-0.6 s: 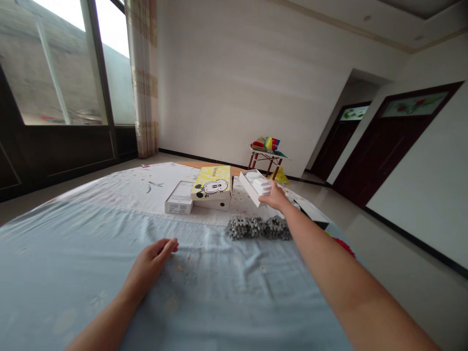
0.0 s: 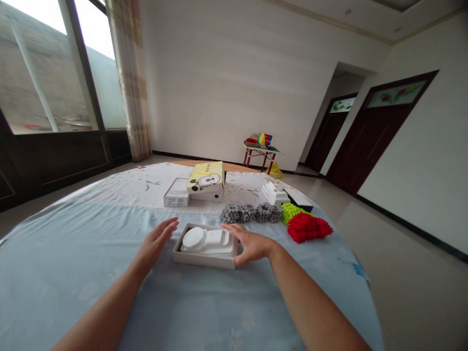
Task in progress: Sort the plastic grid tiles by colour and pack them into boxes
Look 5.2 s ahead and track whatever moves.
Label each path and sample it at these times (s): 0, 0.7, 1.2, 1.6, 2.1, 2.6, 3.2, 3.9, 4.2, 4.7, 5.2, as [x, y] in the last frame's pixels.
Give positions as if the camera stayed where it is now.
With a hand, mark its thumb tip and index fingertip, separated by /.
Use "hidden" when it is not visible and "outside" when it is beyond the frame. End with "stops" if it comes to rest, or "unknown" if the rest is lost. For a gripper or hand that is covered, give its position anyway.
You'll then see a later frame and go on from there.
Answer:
white box tray holding chargers: [206, 247] [213, 241] [209, 243] [189, 227] [204, 219] stops
white phone box lid: [177, 199] [177, 199] [177, 199] [177, 199] [177, 199] [178, 192] [174, 214] [230, 240] [230, 234] [230, 249] [239, 247]
white phone box base: [179, 187] [179, 187] [179, 187] [179, 187] [179, 187] [179, 186] [168, 205] [228, 237] [233, 245] [230, 257] [249, 270]
left hand: [176, 224]/[180, 220] [191, 251]/[190, 219] [186, 256]/[185, 221] [174, 239]/[162, 215] [180, 202]/[160, 200] [188, 196]/[162, 191] [155, 232]/[134, 198] [208, 262]/[210, 225] [211, 269]/[225, 243] [214, 261]/[209, 243] [222, 278]/[212, 232]
right hand: [237, 266]/[222, 224] [230, 255]/[225, 228] [230, 243]/[228, 223] [231, 235]/[230, 225] [231, 239]/[229, 233] [230, 240]/[227, 235] [249, 217]/[246, 215] [256, 217]/[254, 218] [256, 219]/[248, 225] [255, 227]/[249, 229] unknown

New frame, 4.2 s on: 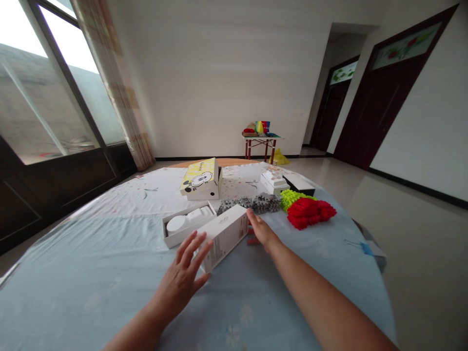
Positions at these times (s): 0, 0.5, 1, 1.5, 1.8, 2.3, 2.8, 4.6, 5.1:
white phone box lid: [222, 232] [223, 246] [228, 245] [191, 228] [194, 238] [208, 252] stops
white phone box base: [226, 243] [225, 254] [243, 266] [233, 265] [250, 254] [260, 253] [221, 200] [171, 211] [171, 211]
left hand: [204, 270]/[212, 243] [206, 262]/[202, 243] [213, 278]/[199, 234] [164, 238]/[185, 236] [168, 238]/[186, 254] [175, 247]/[173, 258] [185, 249]/[183, 260] unknown

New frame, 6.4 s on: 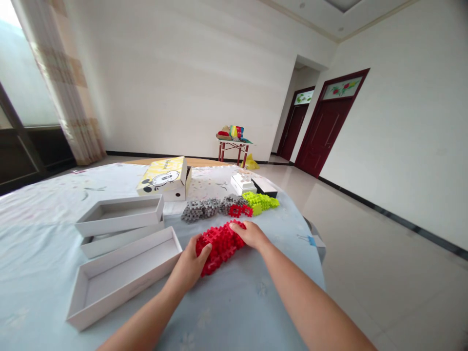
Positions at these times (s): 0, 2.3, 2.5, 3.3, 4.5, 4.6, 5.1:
red grid tile: [240, 210] [258, 230] [257, 230] [262, 211] [112, 281] [114, 281] [124, 278]
right hand: [231, 225]/[238, 234] [259, 221]/[261, 220] [254, 230]/[259, 219] [257, 219]/[262, 207] [128, 283]/[115, 257] [132, 277]/[121, 253] [137, 265]/[139, 254]

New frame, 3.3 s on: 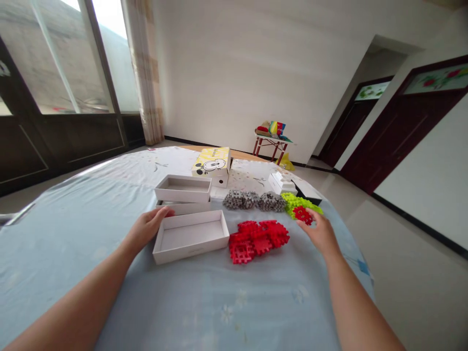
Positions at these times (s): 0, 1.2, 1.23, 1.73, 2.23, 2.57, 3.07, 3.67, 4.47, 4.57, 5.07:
red grid tile: [303, 214] [177, 236] [178, 236] [184, 237] [176, 243] stops
red grid tile: hidden hidden hidden hidden hidden hidden [276, 229] [276, 228] [227, 222] [204, 225] [177, 241]
left hand: [170, 209]/[175, 214] [164, 206]/[173, 211] [166, 208]/[173, 213] [177, 217]/[176, 226] [178, 217]/[174, 228] [178, 215]/[179, 223] [177, 211]/[177, 215] [179, 213]/[179, 217] [180, 213]/[181, 220] [179, 212]/[181, 220] [175, 209]/[181, 219]
right hand: [298, 221]/[304, 210] [188, 241]/[180, 219] [191, 238]/[184, 217] [194, 230]/[195, 222] [180, 246]/[179, 244] [209, 222]/[204, 215] [277, 226]/[279, 212] [277, 235]/[275, 219] [230, 236]/[219, 212] [209, 240]/[195, 217] [185, 250]/[169, 231]

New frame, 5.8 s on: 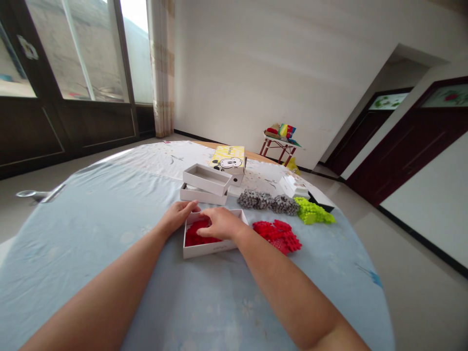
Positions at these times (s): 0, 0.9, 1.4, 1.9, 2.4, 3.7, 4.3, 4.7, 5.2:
red grid tile: [200, 232] [209, 233] [206, 236] [204, 236] [198, 234] stops
red grid tile: hidden hidden hidden hidden hidden hidden hidden [292, 218] [296, 228]
left hand: [198, 202]/[200, 213] [199, 202]/[200, 213] [199, 200]/[200, 212] [201, 204]/[201, 214] [201, 204]/[201, 213] [201, 192]/[195, 191] [189, 194]/[186, 197] [193, 197]/[190, 200] [194, 197]/[192, 201]
right hand: [199, 233]/[198, 220] [221, 244]/[203, 224] [215, 237]/[204, 219] [213, 240]/[207, 224] [213, 229]/[208, 220] [295, 215]/[292, 211] [273, 224]/[275, 212] [292, 222]/[290, 209] [297, 232]/[298, 219]

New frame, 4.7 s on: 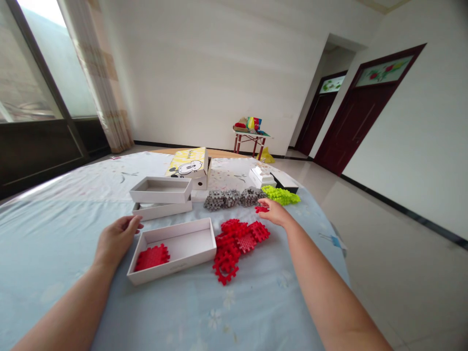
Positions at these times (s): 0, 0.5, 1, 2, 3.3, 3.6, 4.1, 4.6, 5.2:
red grid tile: [262, 209] [268, 217] [270, 219] [188, 236] [154, 256] stops
red grid tile: hidden hidden hidden hidden hidden hidden [258, 232] [258, 228] [258, 220]
right hand: [260, 214]/[257, 201] [267, 222]/[267, 209] [269, 226]/[269, 210] [187, 254]/[173, 218] [152, 261]/[144, 243] [223, 220]/[218, 207] [264, 248]/[246, 222] [261, 243]/[248, 217] [257, 231]/[255, 209]

